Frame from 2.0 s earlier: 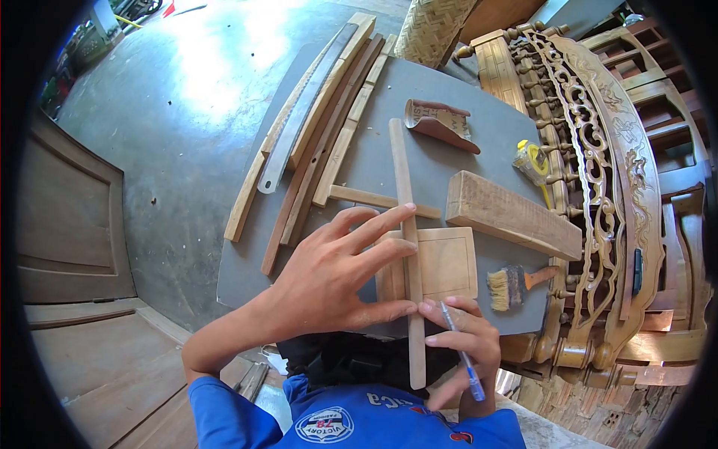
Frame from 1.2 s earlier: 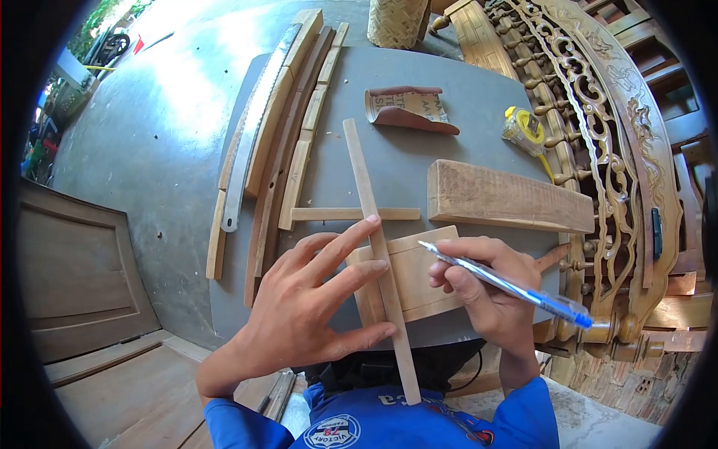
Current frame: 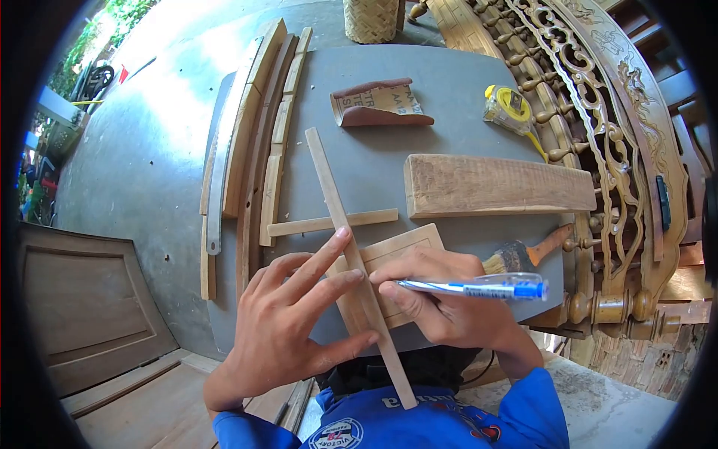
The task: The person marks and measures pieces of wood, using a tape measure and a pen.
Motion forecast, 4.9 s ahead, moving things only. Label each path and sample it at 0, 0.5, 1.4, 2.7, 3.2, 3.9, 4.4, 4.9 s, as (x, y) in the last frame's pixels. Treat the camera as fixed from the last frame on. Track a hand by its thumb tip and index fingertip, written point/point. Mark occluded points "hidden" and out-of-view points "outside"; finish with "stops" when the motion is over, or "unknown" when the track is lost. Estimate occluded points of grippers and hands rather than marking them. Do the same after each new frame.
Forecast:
long thin wooden strip: (356, 266) (357, 269) (355, 270) (359, 276) (360, 283) (372, 309) (433, 286) (436, 280)
blue and clear ballpoint pen: (462, 288) (463, 297) (433, 285) (415, 225) (536, 294) (429, 407) (480, 385) (485, 380)
left hand: (377, 339)/(358, 280) (373, 338)/(354, 282) (372, 334)/(352, 284) (371, 334)/(347, 283) (364, 333)/(347, 286) (383, 348)/(360, 287) (428, 321)/(422, 247) (430, 319)/(426, 242)
right hand: (388, 290)/(379, 275) (388, 313)/(389, 304) (377, 324)/(396, 307) (366, 269)/(378, 256) (488, 278)/(473, 260) (404, 429)/(408, 410) (448, 406)/(461, 387) (456, 403)/(469, 384)

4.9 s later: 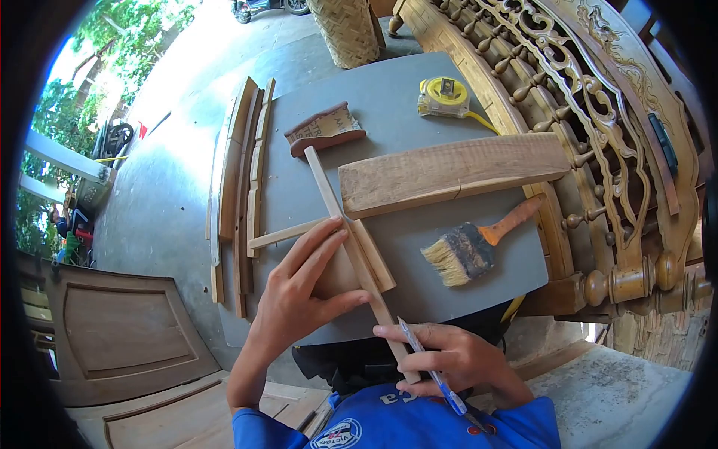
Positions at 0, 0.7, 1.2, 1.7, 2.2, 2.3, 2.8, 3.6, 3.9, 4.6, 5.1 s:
long thin wooden strip: (360, 266) (363, 266) (361, 264) (346, 261) (341, 266) (342, 269) (341, 269) (343, 256) (334, 253) (339, 252) (341, 257)
blue and clear ballpoint pen: (431, 367) (434, 368) (477, 305) (348, 223) (335, 236) (329, 237) (324, 228) (318, 238) (328, 236) (318, 224) (306, 198)
left hand: (368, 304)/(345, 235) (371, 300)/(348, 231) (369, 294)/(345, 232) (355, 288)/(325, 230) (359, 292)/(304, 209) (357, 292)/(307, 210) (352, 290)/(301, 215) (358, 297)/(315, 216) (353, 293)/(297, 204) (357, 295)/(305, 209) (363, 295)/(298, 209)
right hand: (402, 388)/(407, 368) (406, 385)/(410, 366) (461, 321)/(456, 260) (317, 257)/(330, 241) (317, 255)/(326, 241) (312, 258)/(322, 245) (308, 252)/(315, 236) (313, 278)/(321, 260) (321, 281)/(329, 265) (313, 265)/(316, 241) (299, 241)/(301, 225)

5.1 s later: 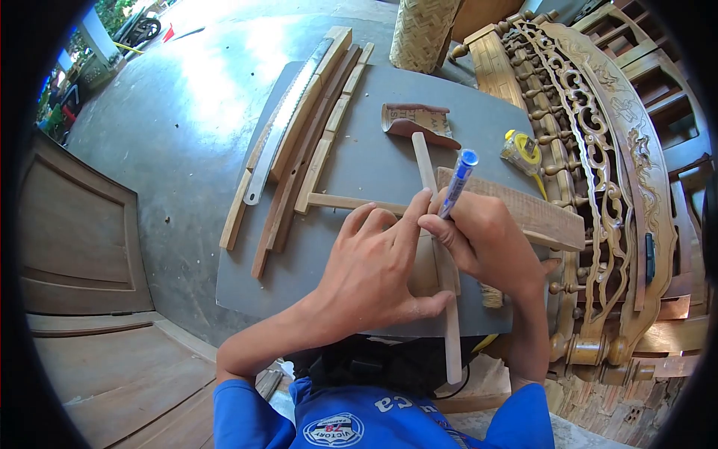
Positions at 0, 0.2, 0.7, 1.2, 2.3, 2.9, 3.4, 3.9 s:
long thin wooden strip: (443, 254) (444, 259) (452, 261) (444, 241) (417, 239) (408, 246) stops
blue and clear ballpoint pen: (454, 189) (452, 191) (484, 319) (528, 268) (489, 245) (503, 241) (500, 241) (500, 246)
left hand: (443, 296)/(418, 190) (439, 295)/(419, 193) (444, 288)/(442, 205) (399, 232)/(413, 222) (378, 259)/(390, 240) (367, 259)/(371, 248) (365, 250)/(369, 232) (368, 241)/(361, 232)
right hand: (424, 225)/(431, 210) (425, 225)/(432, 212) (455, 329)/(475, 314) (499, 265)/(519, 262) (469, 251)/(487, 247) (458, 255)/(472, 248) (452, 254)/(472, 249) (453, 258)/(472, 252)

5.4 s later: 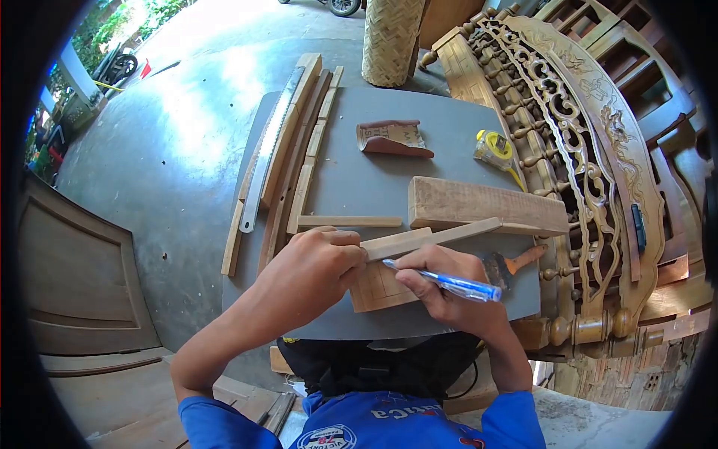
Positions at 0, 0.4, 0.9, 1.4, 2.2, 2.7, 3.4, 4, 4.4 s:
blue and clear ballpoint pen: (443, 281) (459, 274) (450, 271) (459, 265) (470, 263) (470, 249) (467, 252) (478, 242) (480, 242)
right hand: (397, 280)/(406, 272) (409, 273)/(417, 266) (407, 272)/(411, 264) (414, 266)/(414, 261) (429, 260)/(430, 255) (431, 248)/(432, 252) (426, 249)/(428, 253) (445, 238)/(445, 247) (448, 238)/(446, 248)

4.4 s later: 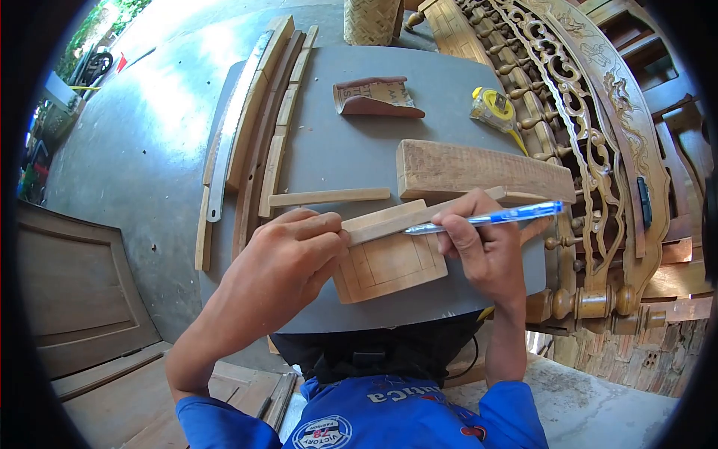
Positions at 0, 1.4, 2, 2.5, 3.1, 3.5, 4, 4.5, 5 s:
long thin wooden strip: (389, 227) (389, 227) (402, 268) (400, 270) (400, 270) (402, 267) (379, 273) (376, 275) (391, 265)
blue and clear ballpoint pen: (485, 219) (457, 225) (475, 267) (476, 268) (477, 267) (496, 262) (455, 221) (448, 224) (486, 212)
left hand: (339, 259)/(336, 254) (333, 261)/(334, 246) (356, 301)/(367, 283) (358, 302)/(365, 286) (366, 310)/(382, 280) (391, 307)/(402, 275) (398, 298)/(397, 270) (394, 296)/(393, 272) (397, 291)/(400, 267)
right hand: (447, 215)/(444, 226) (437, 235)/(435, 218) (454, 272)/(454, 257) (451, 273)/(452, 260) (454, 268)/(453, 258) (459, 264)/(459, 242) (392, 248)/(397, 243) (384, 251)/(392, 247) (428, 232)/(433, 234)

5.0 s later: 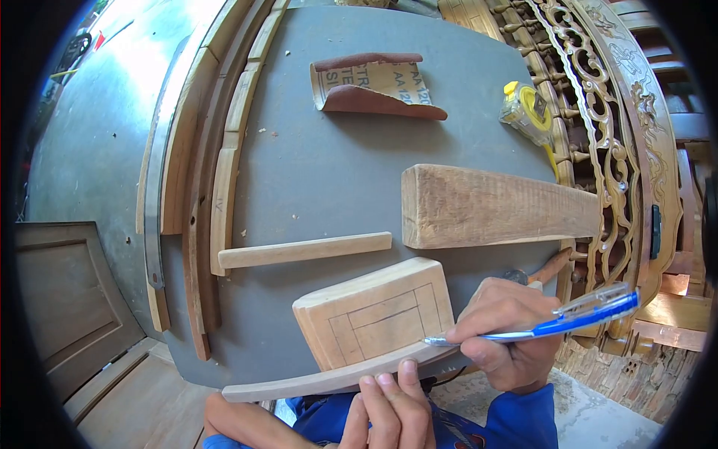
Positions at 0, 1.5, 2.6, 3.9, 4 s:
long thin wooden strip: (393, 359) (394, 360) (384, 364) (285, 71) (289, 67)
blue and clear ballpoint pen: (535, 330) (538, 330) (483, 357) (555, 366) (551, 366)
left hand: (399, 395)/(405, 364) (389, 371)/(401, 364) (396, 395)/(394, 375) (302, 56)/(284, 63) (309, 55)/(288, 47)
right hand: (454, 360)/(454, 334) (458, 359)/(460, 331) (400, 379)/(396, 367) (565, 377)/(556, 362) (558, 374)/(548, 363)

